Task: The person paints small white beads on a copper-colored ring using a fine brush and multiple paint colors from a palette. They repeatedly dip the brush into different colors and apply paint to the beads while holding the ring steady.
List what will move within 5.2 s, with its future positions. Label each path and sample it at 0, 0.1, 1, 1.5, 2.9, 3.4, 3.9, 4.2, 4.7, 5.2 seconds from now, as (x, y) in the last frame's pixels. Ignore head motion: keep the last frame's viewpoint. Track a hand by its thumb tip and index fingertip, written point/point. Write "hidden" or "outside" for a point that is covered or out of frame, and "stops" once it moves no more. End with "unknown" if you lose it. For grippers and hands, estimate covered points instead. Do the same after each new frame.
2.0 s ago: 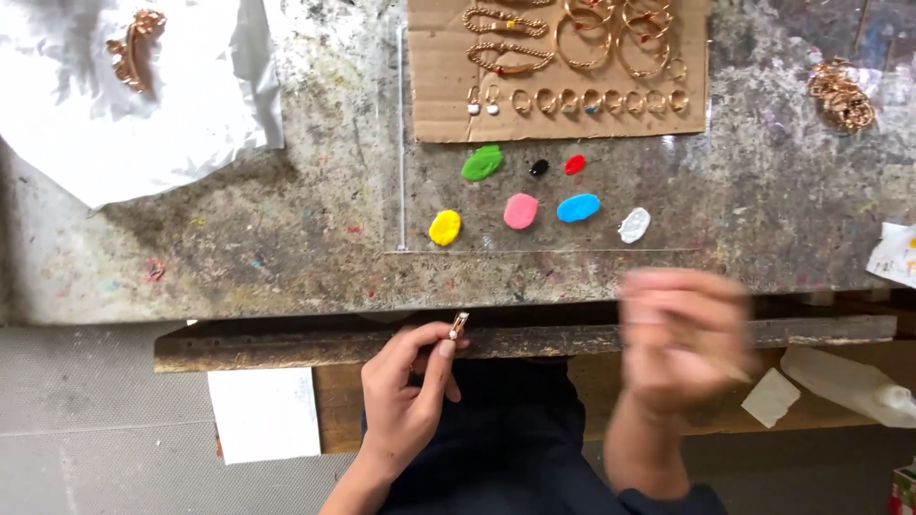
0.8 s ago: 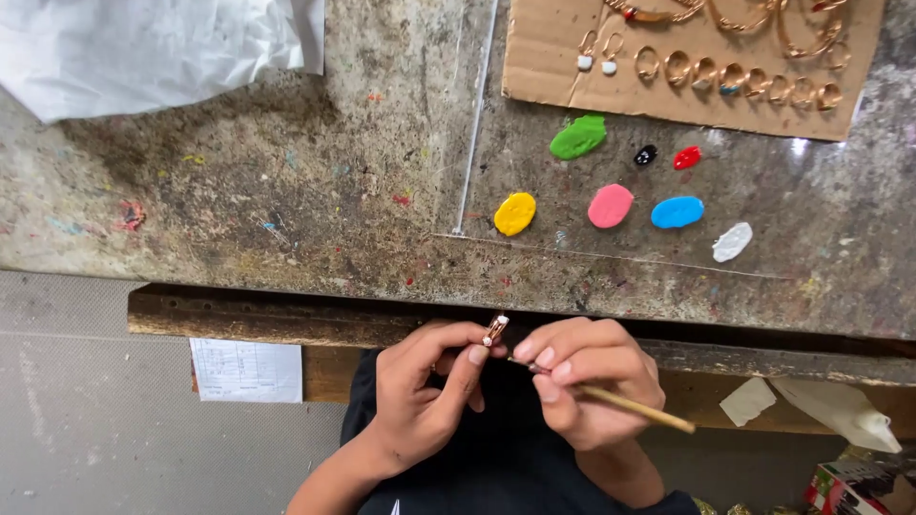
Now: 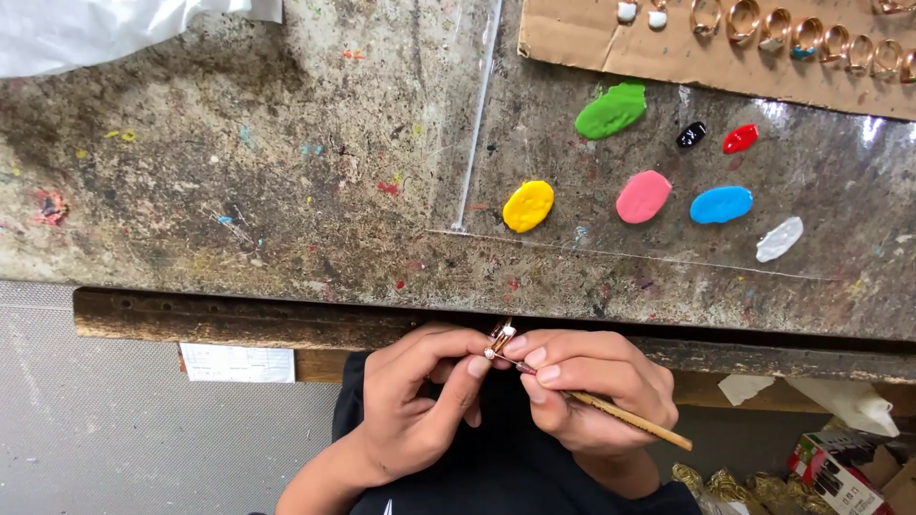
fine brush with wooden handle: (597, 403) (596, 402) (590, 402) (588, 403) (579, 409) (567, 419) (568, 417) (569, 419) (580, 413) (579, 411)
right hand: (528, 371)/(546, 376) (528, 366)/(548, 374) (527, 378)/(546, 380) (526, 376)/(548, 379) (520, 379)/(546, 384) (510, 388)/(536, 391) (510, 386)/(536, 390) (511, 390)/(537, 391) (526, 391)/(546, 391) (522, 386)/(546, 388)

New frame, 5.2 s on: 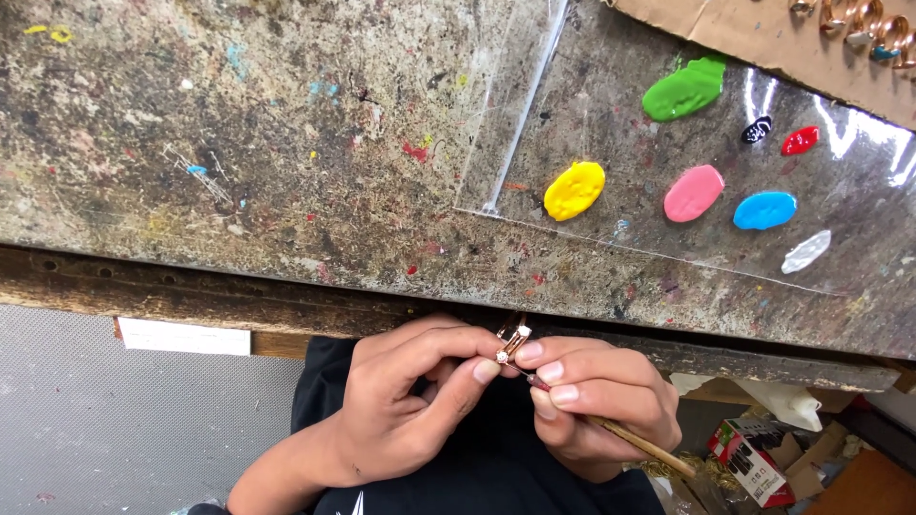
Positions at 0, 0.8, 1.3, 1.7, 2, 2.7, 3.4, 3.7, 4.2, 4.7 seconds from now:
copper ring with white beads: (512, 342) (513, 344) (513, 344) (515, 345) (514, 345) (512, 351) (524, 390) (531, 428) outside outside
fine brush with wooden handle: (601, 422) (603, 421) (602, 420) (604, 420) (602, 419) (616, 431) (648, 463) (660, 485) outside outside
left hand: (492, 364)/(505, 352) (491, 367)/(503, 353) (491, 366)/(503, 353) (491, 364)/(508, 353) (491, 366)/(506, 352) (489, 375)/(503, 358) (490, 408)/(513, 398) (494, 450)/(520, 436) outside outside
right hand: (539, 390)/(563, 394) (543, 391)/(565, 395) (538, 389)/(565, 393) (546, 391)/(569, 393) (544, 390)/(564, 391) (558, 398)/(578, 394) (620, 421)/(613, 415) (604, 418)/(630, 426) (586, 491)/(626, 482) outside/(731, 512)

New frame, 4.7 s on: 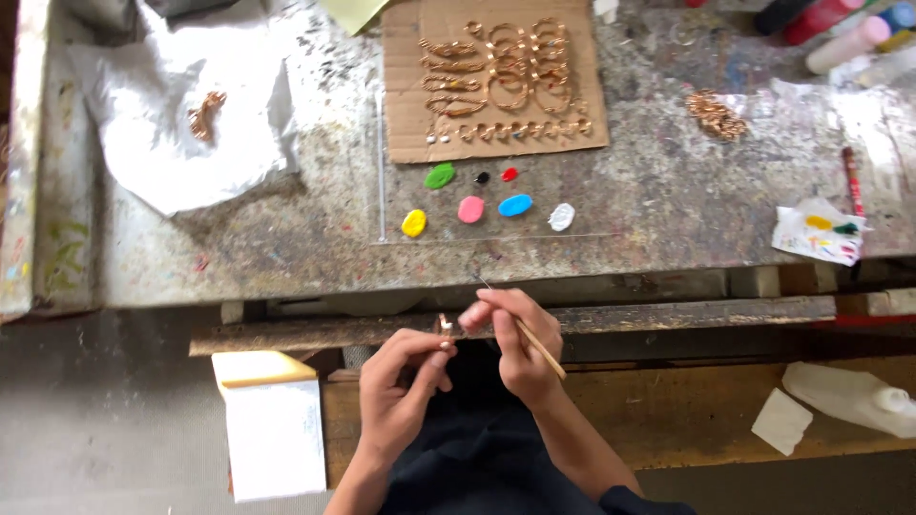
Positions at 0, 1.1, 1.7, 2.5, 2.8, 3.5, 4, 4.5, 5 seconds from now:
copper ring with white beads: (445, 325) (426, 323) (421, 309) stops
fine brush with wooden handle: (522, 329) (762, 286) (491, 192) (472, 292) (471, 298) (466, 300) (466, 300) (468, 301) (467, 317)
left hand: (441, 350)/(449, 345) (420, 335)/(428, 329) (414, 319)/(423, 321) (413, 315)/(419, 311) stops
right hand: (500, 311)/(481, 295) (729, 254)/(736, 255) (459, 191)/(465, 184) (436, 294)/(444, 295) (434, 297)/(442, 302) (433, 300)/(441, 303) (432, 301)/(440, 305) (435, 302)/(444, 303) (436, 322)/(443, 311)

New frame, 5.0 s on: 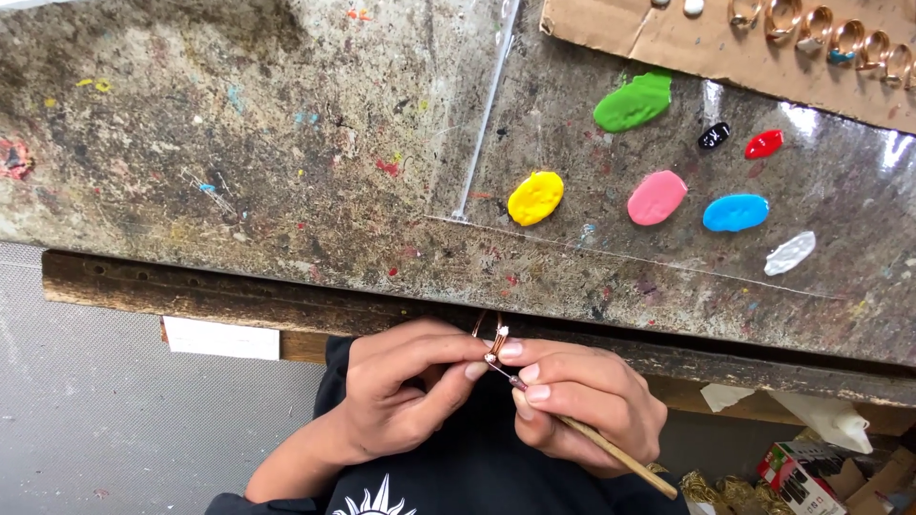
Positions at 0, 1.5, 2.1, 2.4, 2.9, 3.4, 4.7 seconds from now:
copper ring with white beads: (495, 342) (494, 342) (493, 343) (492, 345) (491, 355) (496, 366) (494, 341)
fine brush with wooden handle: (584, 431) (588, 421) (585, 422) (589, 423) (627, 449) (834, 372) (637, 452)
left hand: (477, 364)/(486, 348) (475, 364)/(484, 347) (474, 365)/(483, 348) (472, 367)/(481, 350) (469, 381)/(483, 368) (459, 383)/(484, 377) (459, 355)/(480, 342)
right hand: (517, 399)/(538, 392) (524, 392)/(541, 384) (521, 395)/(539, 386) (526, 394)/(544, 388) (565, 402)/(589, 412) (753, 308)/(773, 311) (546, 404)/(568, 424)

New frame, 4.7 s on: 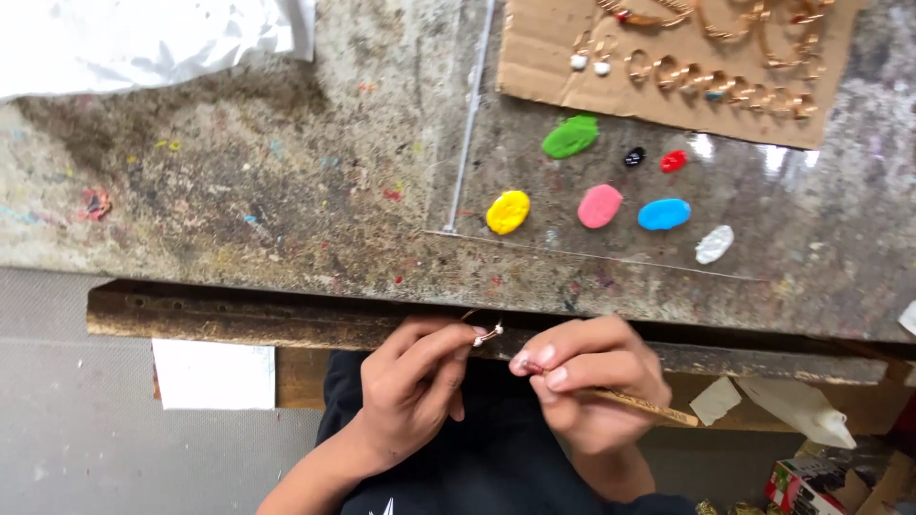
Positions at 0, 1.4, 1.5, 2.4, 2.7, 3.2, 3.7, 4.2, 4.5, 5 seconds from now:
copper ring with white beads: (488, 333) (489, 328) (489, 329) (487, 328) (489, 328) (488, 328) (489, 329) (488, 330) (482, 338) (466, 375)
fine brush with wooden handle: (608, 396) (565, 368) (563, 370) (557, 376) (558, 377) (561, 374) (561, 374) (565, 380) (571, 401) (552, 441)
left hand: (459, 349)/(477, 335) (459, 344)/(471, 328) (460, 344)/(472, 329) (459, 346)/(471, 327) (462, 345)/(474, 328) (460, 346)/(473, 327) (460, 346)/(473, 329) (461, 349)/(473, 330) (457, 357)/(471, 345) (479, 405)/(477, 395)
right hand: (534, 369)/(553, 384) (515, 348)/(531, 347) (512, 349)/(529, 349) (506, 353)/(526, 354) (509, 354)/(526, 354) (514, 350)/(530, 352) (513, 353)/(528, 351) (522, 357)/(539, 358) (543, 375)/(538, 359) (492, 404)/(528, 425)

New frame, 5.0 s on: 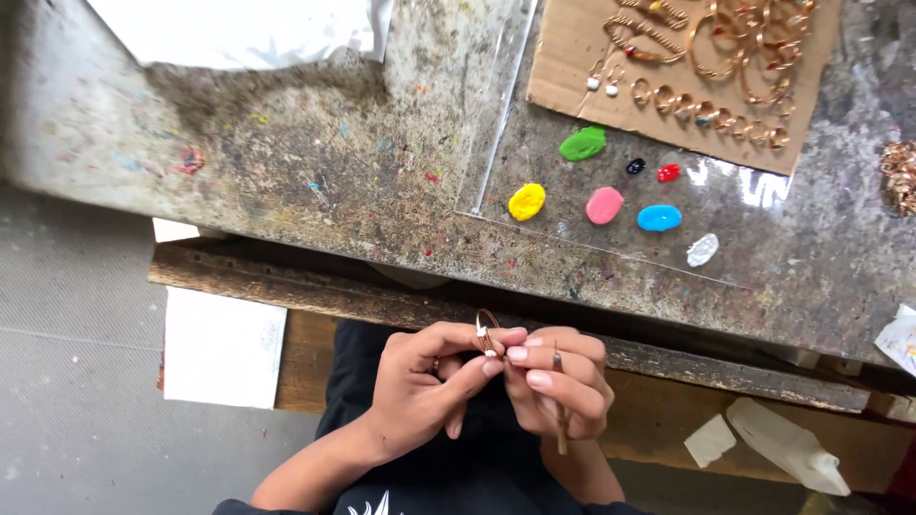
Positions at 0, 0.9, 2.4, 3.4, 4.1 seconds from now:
copper ring with white beads: (487, 336) (569, 375) (529, 346) (520, 358) (517, 357)
fine brush with wooden handle: (560, 396) (636, 393) (605, 392) (595, 382) (589, 380)
left hand: (496, 363)/(495, 354) (545, 387)/(557, 380) (538, 379)/(539, 361) (520, 368)/(523, 357) (520, 365)/(516, 354)
right hand: (507, 366)/(540, 380) (589, 370)/(615, 364) (556, 360)/(593, 366) (549, 357)/(579, 352) (544, 359)/(571, 353)

